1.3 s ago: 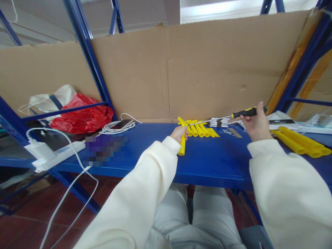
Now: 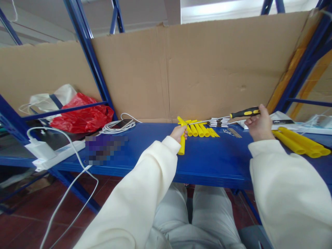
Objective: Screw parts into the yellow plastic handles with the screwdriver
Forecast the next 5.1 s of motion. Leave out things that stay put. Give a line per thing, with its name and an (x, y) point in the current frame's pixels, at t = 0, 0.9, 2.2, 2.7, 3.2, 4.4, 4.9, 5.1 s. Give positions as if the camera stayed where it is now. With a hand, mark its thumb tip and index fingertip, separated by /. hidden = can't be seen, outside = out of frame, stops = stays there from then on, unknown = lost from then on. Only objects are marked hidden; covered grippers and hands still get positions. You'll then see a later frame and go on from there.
right hand: (258, 104)/(258, 111) (257, 104)/(250, 107) (254, 99)/(252, 111) (253, 102)/(251, 112) (251, 106)/(253, 110) (251, 109)/(254, 112) (255, 105)/(255, 111) (253, 107)/(255, 113)

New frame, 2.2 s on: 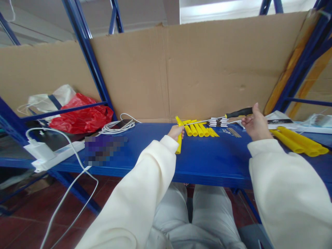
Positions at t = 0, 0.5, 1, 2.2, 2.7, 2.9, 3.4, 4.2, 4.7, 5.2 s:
right hand: (253, 99)/(251, 111) (252, 102)/(250, 111) (251, 106)/(252, 110) (250, 109)/(253, 112) (254, 105)/(254, 111) (252, 107)/(254, 113) (251, 108)/(253, 113) stops

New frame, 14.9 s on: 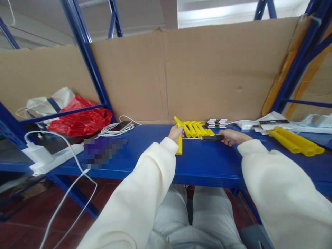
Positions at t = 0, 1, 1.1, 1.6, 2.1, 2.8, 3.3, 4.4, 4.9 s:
yellow plastic T-shaped handle: (180, 136) (180, 137) (180, 137) (180, 136) (184, 139) (184, 139) (184, 139) (188, 132) (189, 130)
left hand: (184, 128)/(184, 126) (185, 129)/(185, 126) (185, 129)/(185, 127) (185, 133)/(186, 123) (188, 136)/(193, 127) (189, 135)/(193, 127) (189, 136)/(194, 127) (190, 135)/(195, 127) (190, 135)/(197, 127)
right hand: (217, 134)/(218, 138) (210, 137)/(219, 141) (212, 134)/(219, 140) (229, 131)/(227, 129) unknown

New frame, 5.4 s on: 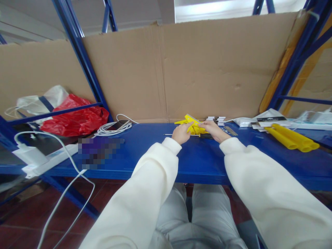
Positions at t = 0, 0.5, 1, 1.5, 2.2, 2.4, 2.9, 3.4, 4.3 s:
yellow plastic T-shaped handle: (187, 129) (187, 129) (185, 130) (187, 134) (186, 134) (187, 134) (187, 134) (187, 134) (190, 137)
left hand: (188, 132)/(193, 123) (186, 134)/(196, 124) (188, 129)/(189, 112) (195, 132)/(192, 120) (194, 132)/(191, 121) (195, 131)/(191, 121) (195, 132)/(192, 121) (195, 132)/(191, 121) (199, 136)/(198, 123)
right hand: (192, 123)/(199, 127) (191, 123)/(200, 127) (199, 119)/(203, 122) (225, 128)/(234, 127) (225, 132)/(225, 130) (225, 133)/(224, 131) (223, 134)/(221, 133) (224, 134)/(221, 136) (196, 124)/(203, 126)

